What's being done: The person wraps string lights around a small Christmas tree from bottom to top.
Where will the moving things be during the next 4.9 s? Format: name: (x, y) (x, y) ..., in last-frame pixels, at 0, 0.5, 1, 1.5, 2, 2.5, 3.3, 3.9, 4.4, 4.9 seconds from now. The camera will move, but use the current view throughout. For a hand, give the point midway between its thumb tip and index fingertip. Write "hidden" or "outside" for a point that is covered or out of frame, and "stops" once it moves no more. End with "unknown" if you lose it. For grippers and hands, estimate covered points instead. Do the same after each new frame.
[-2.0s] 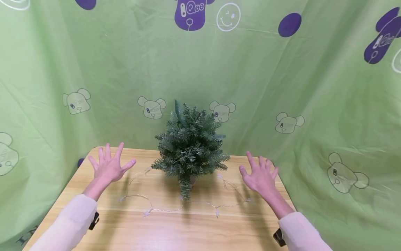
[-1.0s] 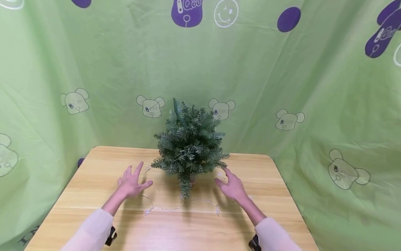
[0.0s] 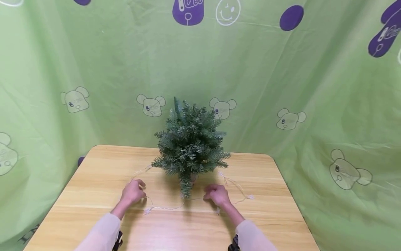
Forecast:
white star string lights: (182, 206) (182, 205) (181, 206) (182, 207) (187, 207) (190, 206) (194, 195) (199, 187) (200, 181) (198, 173)
left hand: (155, 190) (155, 194) (153, 198) (154, 201) (154, 202) (153, 205) (145, 195) (139, 188) (135, 179) (142, 153)
right hand: (214, 192) (212, 197) (213, 198) (221, 201) (229, 199) (239, 199) (255, 193) (261, 184) (265, 180) (264, 182)

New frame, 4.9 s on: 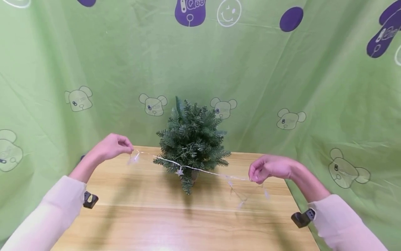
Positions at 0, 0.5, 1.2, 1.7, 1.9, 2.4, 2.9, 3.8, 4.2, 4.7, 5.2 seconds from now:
white star string lights: (199, 170) (201, 174) (205, 186) (202, 181) (203, 180) (203, 182) (216, 175) (226, 185) (222, 186) (222, 184) (229, 189)
left hand: (144, 151) (146, 154) (142, 188) (143, 173) (144, 164) (152, 140) (168, 145) (187, 163) (181, 151) (186, 147) (189, 163)
right hand: (263, 180) (262, 183) (261, 183) (258, 185) (259, 186) (263, 184) (279, 167) (279, 164) (277, 165) stops

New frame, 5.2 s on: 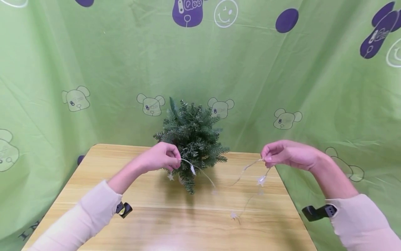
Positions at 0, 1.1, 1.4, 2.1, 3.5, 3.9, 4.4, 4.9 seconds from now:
white star string lights: (229, 185) (246, 192) (247, 185) (242, 160) (236, 158) (245, 144) (244, 131) (251, 149)
left hand: (189, 162) (252, 176) (263, 176) (258, 166) (257, 142) (264, 117) (257, 102) (268, 114)
right hand: (274, 162) (274, 155) (271, 151) (273, 146) (274, 146) (274, 149) (275, 147) (278, 150)

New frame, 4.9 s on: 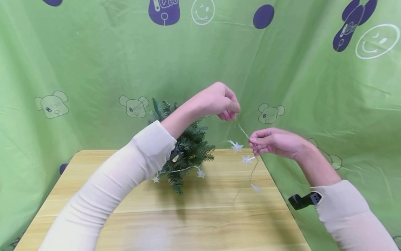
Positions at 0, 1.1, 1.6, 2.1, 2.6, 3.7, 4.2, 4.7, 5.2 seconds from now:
white star string lights: (234, 146) (209, 125) (214, 133) (216, 151) (216, 152) (214, 152) (212, 144) (205, 139) (203, 136)
left hand: (248, 110) (227, 111) (232, 124) (228, 128) (243, 129) (232, 114) (216, 96) (200, 89) (183, 93)
right hand: (260, 145) (255, 143) (256, 144) (254, 144) (253, 143) (253, 138) (256, 139) stops

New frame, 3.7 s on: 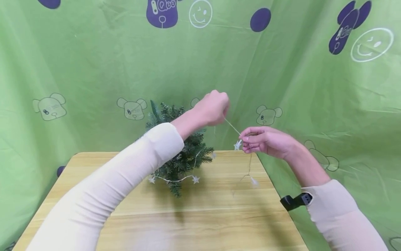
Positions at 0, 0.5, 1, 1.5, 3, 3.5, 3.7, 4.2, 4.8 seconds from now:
white star string lights: (212, 153) (210, 146) (203, 141) (201, 138) (197, 146) (200, 138) (199, 139) (215, 115) (207, 117)
left hand: (230, 116) (213, 98) (198, 91) (181, 95) (232, 134) (220, 91) (218, 85) (246, 62) (210, 67)

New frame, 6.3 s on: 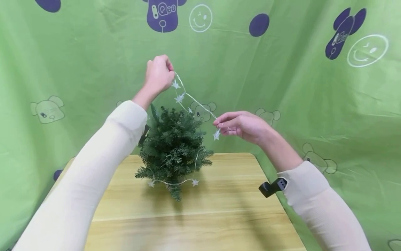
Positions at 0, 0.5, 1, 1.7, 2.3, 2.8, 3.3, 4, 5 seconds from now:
white star string lights: (199, 131) (200, 133) (195, 132) (192, 131) (169, 149) (170, 158) (173, 156) (178, 150) (175, 145)
left hand: (181, 75) (180, 89) (157, 107) (161, 106) (156, 124) (155, 137) (155, 133) (185, 136) (175, 137)
right hand: (227, 126) (221, 125) (216, 121) (203, 91) (180, 147) (198, 166) (211, 156) (209, 141) (218, 126)

